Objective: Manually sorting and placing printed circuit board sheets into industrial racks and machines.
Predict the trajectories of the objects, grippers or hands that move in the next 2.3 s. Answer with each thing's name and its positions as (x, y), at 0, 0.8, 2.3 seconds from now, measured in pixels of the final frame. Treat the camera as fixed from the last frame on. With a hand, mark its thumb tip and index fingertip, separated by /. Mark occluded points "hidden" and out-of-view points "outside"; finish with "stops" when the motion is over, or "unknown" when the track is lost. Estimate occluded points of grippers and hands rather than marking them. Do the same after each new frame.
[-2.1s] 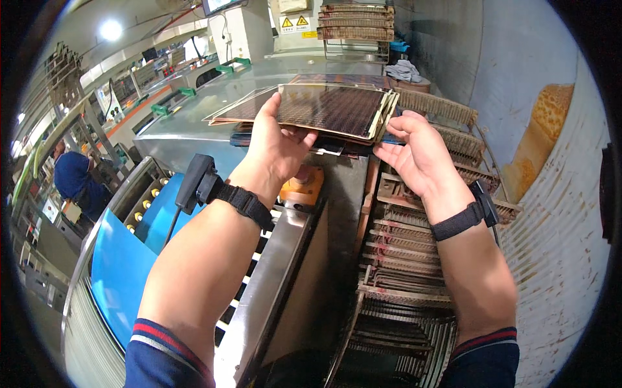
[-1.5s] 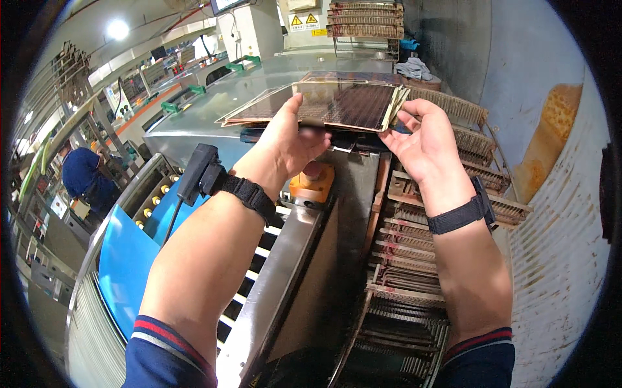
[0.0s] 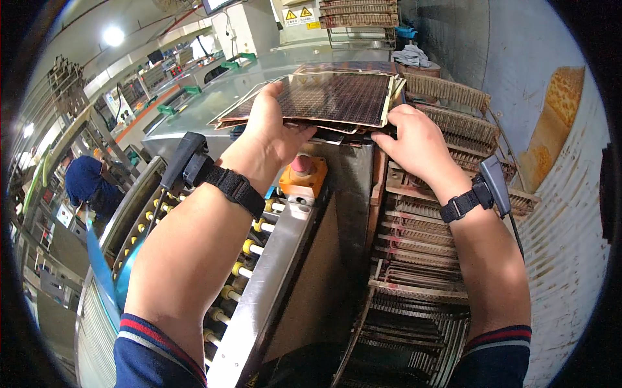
stack of dark brown circuit sheets: (316, 99) (317, 93) (318, 83)
left hand: (282, 84)/(299, 94) (307, 85)/(312, 111) (294, 83)/(298, 83)
right hand: (381, 137)/(390, 127) (377, 117)/(395, 130) (391, 138)/(394, 139)

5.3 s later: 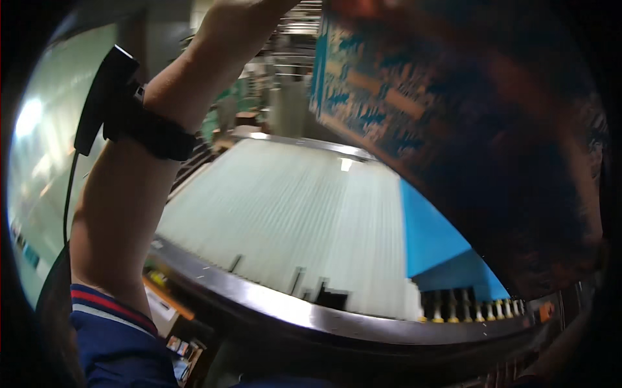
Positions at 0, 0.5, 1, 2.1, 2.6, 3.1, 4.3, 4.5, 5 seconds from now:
blue and copper circuit board panel: (466, 126) (52, 236) (50, 229) (62, 228) (58, 228) (62, 234) (58, 242) (62, 246) (69, 241)

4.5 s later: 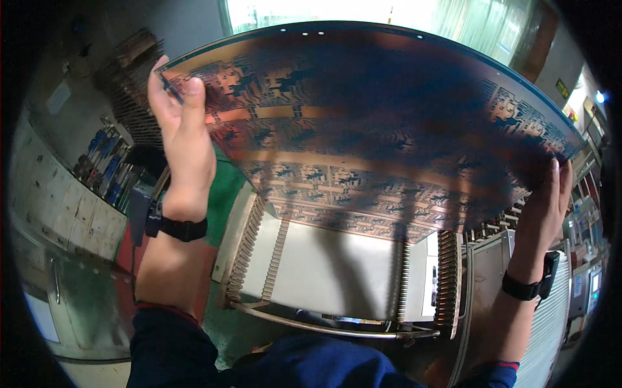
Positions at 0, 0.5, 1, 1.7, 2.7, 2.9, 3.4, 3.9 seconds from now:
blue and copper circuit board panel: (369, 131) (364, 132) (323, 165) stops
left hand: (190, 77)/(170, 56) (208, 74)/(190, 53) (235, 41)/outside (403, 207)/(420, 177) outside outside outside outside
right hand: (555, 170)/(560, 151) (534, 159)/(531, 146) (541, 143)/(556, 116) (537, 314)/(552, 310) unknown

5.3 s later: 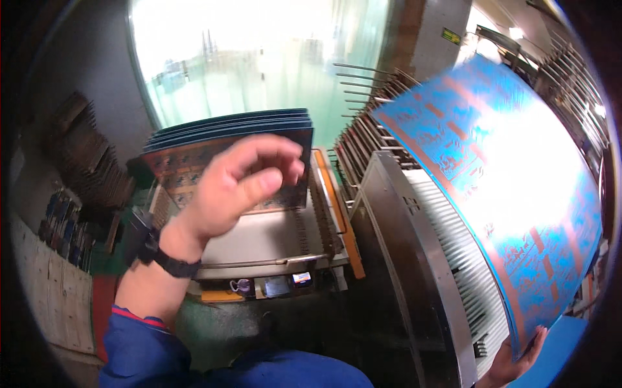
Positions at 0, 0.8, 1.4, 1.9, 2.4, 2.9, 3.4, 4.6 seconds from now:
blue and copper circuit board panel: (505, 189) (228, 90) (233, 109) (243, 113) (236, 125) (231, 122) (245, 136) (239, 184)
left hand: (276, 176)/(293, 151) (110, 136)/(116, 127) (131, 135)/(129, 132) (133, 133)/(132, 129) (141, 138)/(138, 133) (136, 138)/(127, 131) (142, 151)/(134, 146) (195, 151)/(202, 141)
right hand: (535, 340)/(541, 324) (390, 135)/(396, 111) (322, 122)/(330, 131) (316, 136)/(324, 139) (325, 75)/(335, 66) (317, 40)/(330, 30) (297, 61)/(311, 49) (506, 268)/(519, 272)

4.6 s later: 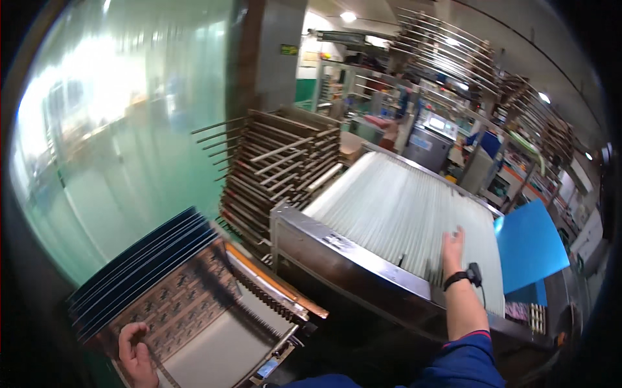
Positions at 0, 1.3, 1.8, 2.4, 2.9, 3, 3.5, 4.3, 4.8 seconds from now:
blue and copper circuit board panel: (530, 242) (428, 139) (186, 379) (129, 302) (136, 291) (143, 298) (157, 322) stops
left hand: (141, 341)/(137, 325) (321, 234)/(213, 168) unknown
right hand: (445, 233)/(457, 227) (554, 214)/(547, 194) (486, 171)/(430, 194) (246, 249)/(237, 230) (206, 249)/(197, 238) (208, 251)/(200, 241) (179, 213)/(175, 197) (323, 237)/(321, 217) (326, 249)/(324, 232)

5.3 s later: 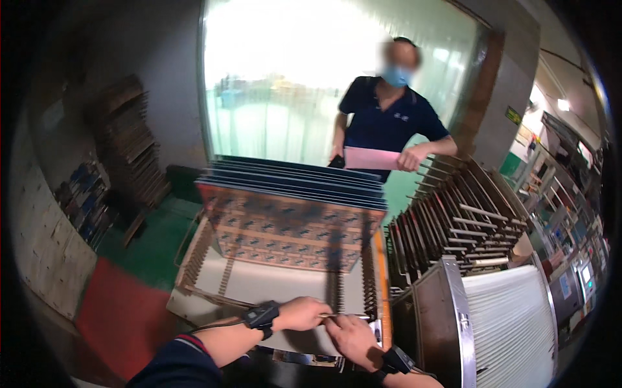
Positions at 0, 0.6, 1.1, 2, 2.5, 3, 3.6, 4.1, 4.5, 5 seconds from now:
slotted metal rack frame: hidden hidden (238, 278) (180, 249) (297, 300) (531, 314) (509, 356) (521, 360) stops
left hand: (323, 320)/(329, 314) (214, 278)/(218, 266) (226, 289)/(223, 285) (161, 262)/(166, 254) unknown
right hand: (334, 333)/(327, 320) (381, 325)/(380, 324) (371, 327)/(376, 322) (365, 323)/(359, 318) (353, 325)/(357, 314) outside unknown

